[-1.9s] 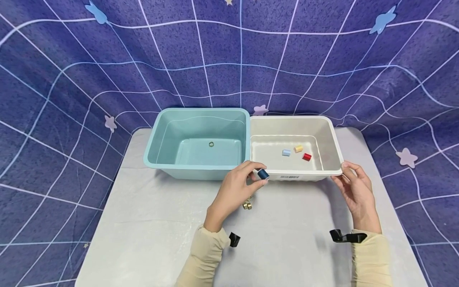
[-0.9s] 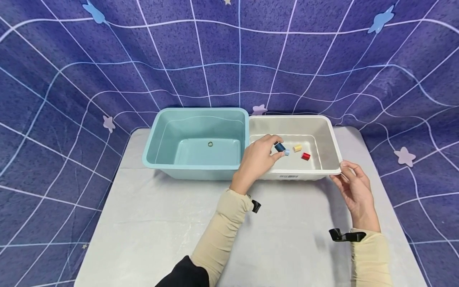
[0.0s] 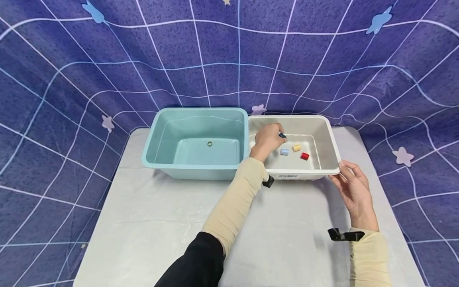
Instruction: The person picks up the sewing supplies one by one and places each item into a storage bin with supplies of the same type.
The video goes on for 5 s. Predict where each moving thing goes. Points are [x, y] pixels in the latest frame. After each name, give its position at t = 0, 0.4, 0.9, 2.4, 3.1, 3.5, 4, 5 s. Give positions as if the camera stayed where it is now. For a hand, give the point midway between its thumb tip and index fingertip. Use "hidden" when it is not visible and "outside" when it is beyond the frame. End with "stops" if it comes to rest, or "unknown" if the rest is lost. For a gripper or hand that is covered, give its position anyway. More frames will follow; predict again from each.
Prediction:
dark blue thread spool: [283, 136] [281, 138] [279, 141] hidden [277, 152] stops
left hand: [280, 135] [278, 138] [276, 136] [276, 134] [277, 129] [280, 125] [288, 132] [286, 172]

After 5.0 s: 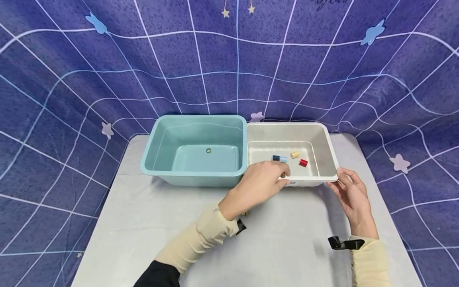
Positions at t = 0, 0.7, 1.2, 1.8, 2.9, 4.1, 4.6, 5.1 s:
gold ring thimble: [243, 213] [243, 213] [243, 213] [243, 213] [242, 213] [236, 201] [228, 187] [216, 179]
left hand: [285, 178] [258, 204] [246, 212] [239, 213] [241, 213] [234, 202] [225, 188] [213, 180]

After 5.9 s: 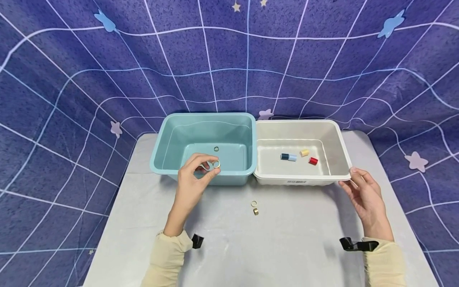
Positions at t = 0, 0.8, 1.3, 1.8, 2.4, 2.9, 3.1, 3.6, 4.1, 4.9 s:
gold ring thimble: [217, 164] [205, 142] [205, 132] [203, 121] [205, 119] [208, 127] [208, 128] [211, 135] [212, 141] [213, 148]
left hand: [215, 165] [201, 143] [202, 134] [200, 122] [200, 121] [203, 128] [204, 130] [207, 139] [206, 146] [203, 149]

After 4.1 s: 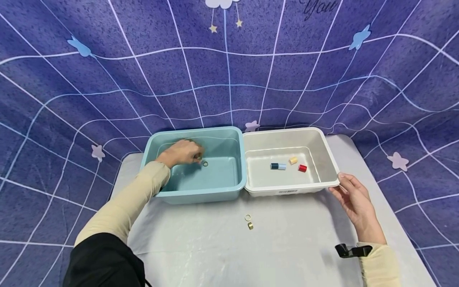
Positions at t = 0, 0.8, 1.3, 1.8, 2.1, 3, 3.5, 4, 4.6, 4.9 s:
gold ring thimble: [199, 156] [201, 164] [197, 164] stops
left hand: [194, 161] [191, 164] [190, 165] [188, 156] [187, 148] [192, 158] [204, 180] [221, 202] [231, 215] [235, 215]

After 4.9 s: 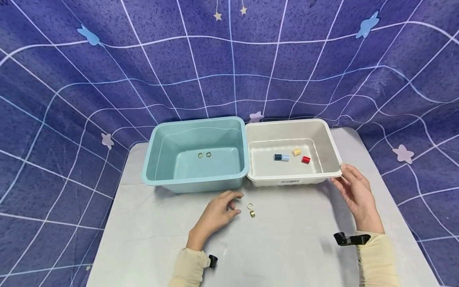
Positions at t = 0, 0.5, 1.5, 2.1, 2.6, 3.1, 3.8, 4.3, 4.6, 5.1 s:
gold ring thimble: [250, 206] [250, 206] [248, 210] [242, 209] [238, 204] [230, 196] [219, 179] [212, 159] [209, 147] [208, 133]
left hand: [237, 204] [244, 207] [245, 211] [239, 210] [235, 205] [229, 199] [215, 180] [209, 161] [206, 149] [205, 136]

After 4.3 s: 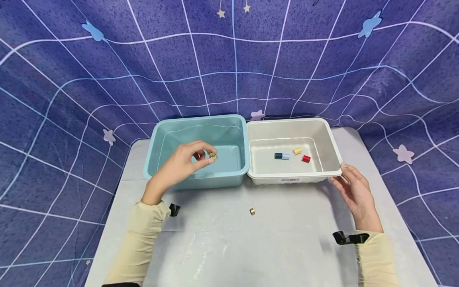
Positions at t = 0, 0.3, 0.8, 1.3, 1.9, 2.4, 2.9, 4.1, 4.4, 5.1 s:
gold ring thimble: [214, 156] [210, 143] [209, 130] [208, 129] [213, 137] [218, 149] [218, 155] stops
left hand: [211, 158] [208, 147] [206, 133] [206, 130] [210, 137] [214, 149] [212, 156] [212, 157] [211, 157] [210, 149]

